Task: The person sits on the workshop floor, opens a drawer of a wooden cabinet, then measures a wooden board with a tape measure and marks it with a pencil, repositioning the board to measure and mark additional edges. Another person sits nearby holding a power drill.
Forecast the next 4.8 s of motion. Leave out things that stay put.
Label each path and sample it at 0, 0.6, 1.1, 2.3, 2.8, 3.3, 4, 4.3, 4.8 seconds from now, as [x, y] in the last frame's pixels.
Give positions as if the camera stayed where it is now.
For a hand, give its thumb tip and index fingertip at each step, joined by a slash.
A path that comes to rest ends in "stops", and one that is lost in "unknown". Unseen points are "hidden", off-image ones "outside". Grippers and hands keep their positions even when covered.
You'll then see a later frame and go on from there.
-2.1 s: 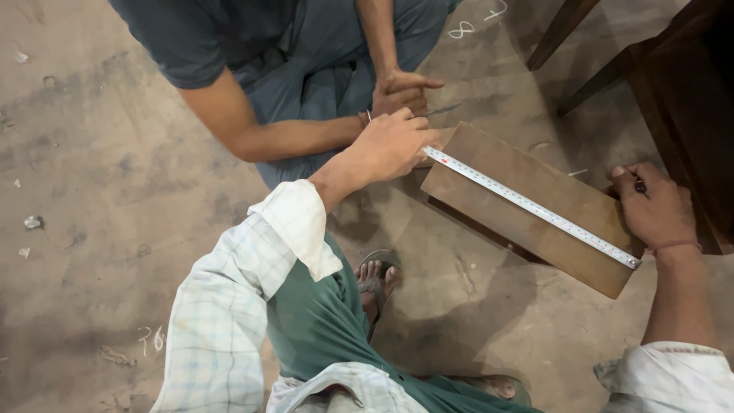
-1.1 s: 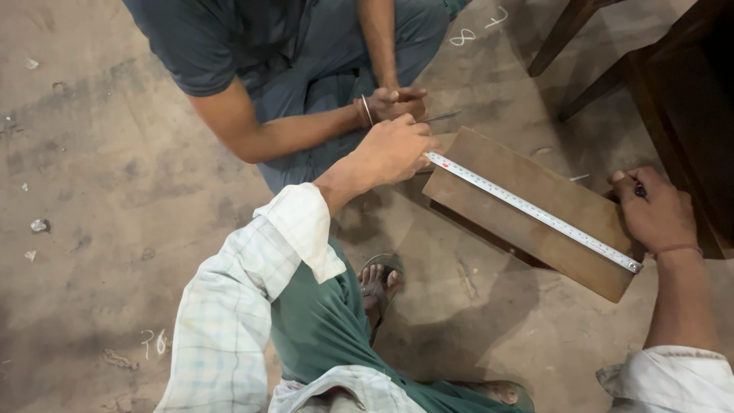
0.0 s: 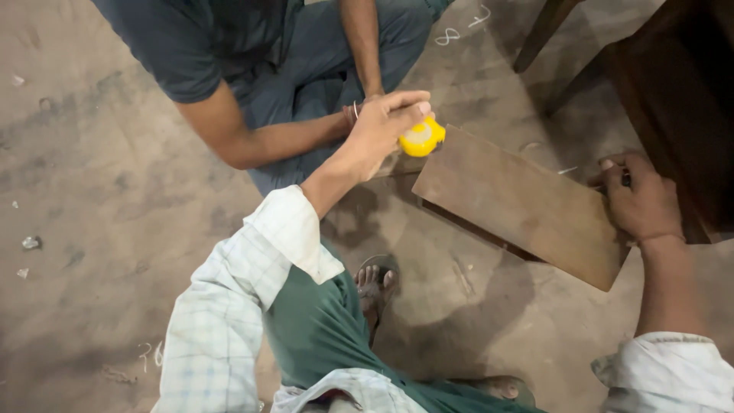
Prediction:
yellow tape measure: [421, 137] [481, 159] [505, 181] [428, 158] stops
red and black pencil: [626, 178] [599, 178] [564, 180] [676, 250] [676, 249] [675, 251] [656, 215] [645, 194] [616, 188]
left hand: [423, 108]/[430, 102] [484, 180]/[512, 111] [500, 181]/[542, 129] [420, 166]/[430, 149] [423, 162]/[437, 139] [422, 157]/[433, 150] [415, 153]/[432, 147] stops
right hand: [604, 166]/[609, 164] [559, 167]/[563, 157] [513, 183]/[531, 163] [648, 247]/[655, 247] [646, 242]/[652, 248] [643, 243]/[648, 249] [672, 200]/[669, 191] [630, 167]/[638, 162] [600, 174]/[609, 176]

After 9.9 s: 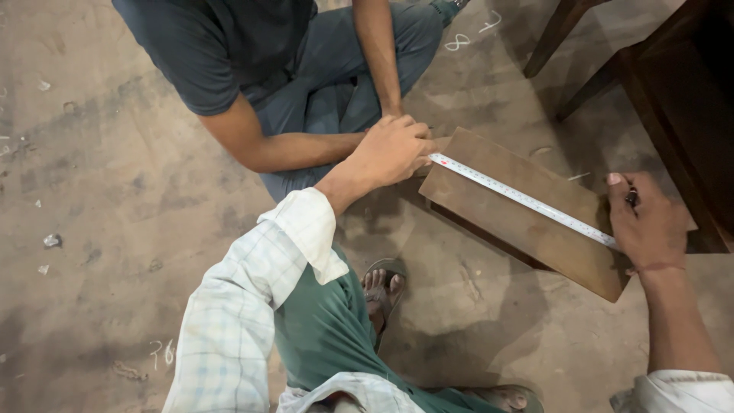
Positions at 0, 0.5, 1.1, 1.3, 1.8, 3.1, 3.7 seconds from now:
red and black pencil: [632, 196] [624, 198] [624, 197] [622, 198] [632, 196] [537, 185] [517, 177]
right hand: [613, 178]/[621, 187] [607, 181]/[614, 186] [604, 181]/[613, 187] [605, 181]/[613, 186] [614, 178]/[621, 179] [486, 200]/[511, 156] [474, 199]/[490, 160]

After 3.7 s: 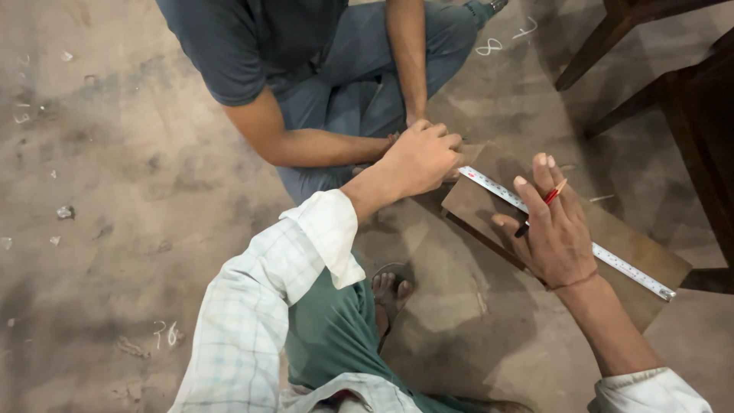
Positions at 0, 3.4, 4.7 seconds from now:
yellow tape measure: [464, 170] [453, 154] [453, 167]
red and black pencil: [548, 200] hidden [701, 313]
left hand: [451, 173]/[454, 164] [441, 155]/[457, 149] [447, 166]/[454, 160]
right hand: [499, 217]/[521, 179] [660, 297]/[685, 301] [661, 295]/[680, 301]

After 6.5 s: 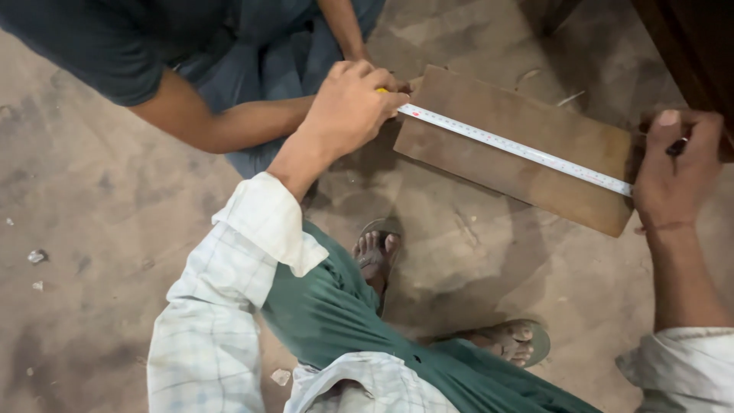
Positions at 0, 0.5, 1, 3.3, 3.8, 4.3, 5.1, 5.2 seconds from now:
red and black pencil: [678, 146] [680, 142] [709, 143] hidden hidden outside [587, 132] [586, 133]
right hand: [667, 124]/[670, 127] [663, 112]/[671, 117] [700, 110]/[664, 99] unknown

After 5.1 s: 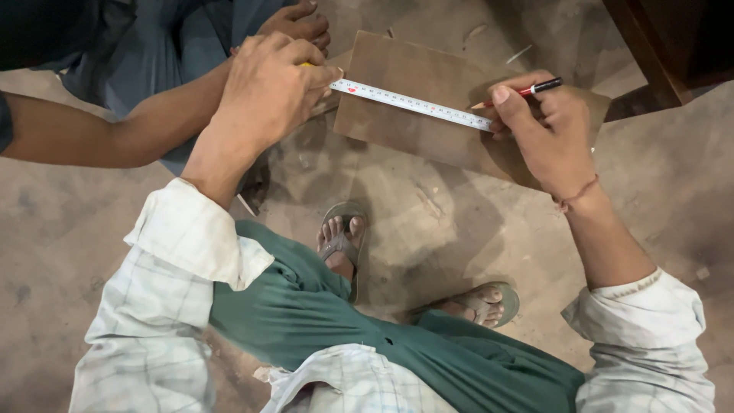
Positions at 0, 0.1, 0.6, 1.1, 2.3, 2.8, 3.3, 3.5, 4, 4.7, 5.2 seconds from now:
yellow tape measure: [330, 81] [330, 81] [329, 84] [329, 85] [328, 86] [328, 86] [329, 86] [329, 85] [311, 58] [434, 139] [577, 137]
red and black pencil: [522, 93] [521, 94] [517, 97] [515, 97] [513, 97] [513, 98] [512, 98] [517, 95] [687, 97] [475, 113] [582, 80]
left hand: [324, 88]/[336, 76] [327, 91]/[336, 77] [325, 91]/[333, 79] [326, 89]/[331, 81] [324, 88]/[329, 82] [324, 89]/[329, 83] [324, 88]/[329, 83] [322, 89]/[329, 82] [315, 60]/[320, 45] [423, 111]/[425, 99] [332, 37]/[337, 32]
right hand: [501, 91]/[496, 96] [500, 91]/[496, 97] [494, 95]/[491, 101] [492, 95]/[491, 103] [490, 95]/[490, 101] [489, 96]/[490, 102] [488, 95]/[491, 102] [495, 92]/[494, 97] [671, 74]/[654, 54] [442, 141]/[450, 98] [543, 119]/[548, 107]

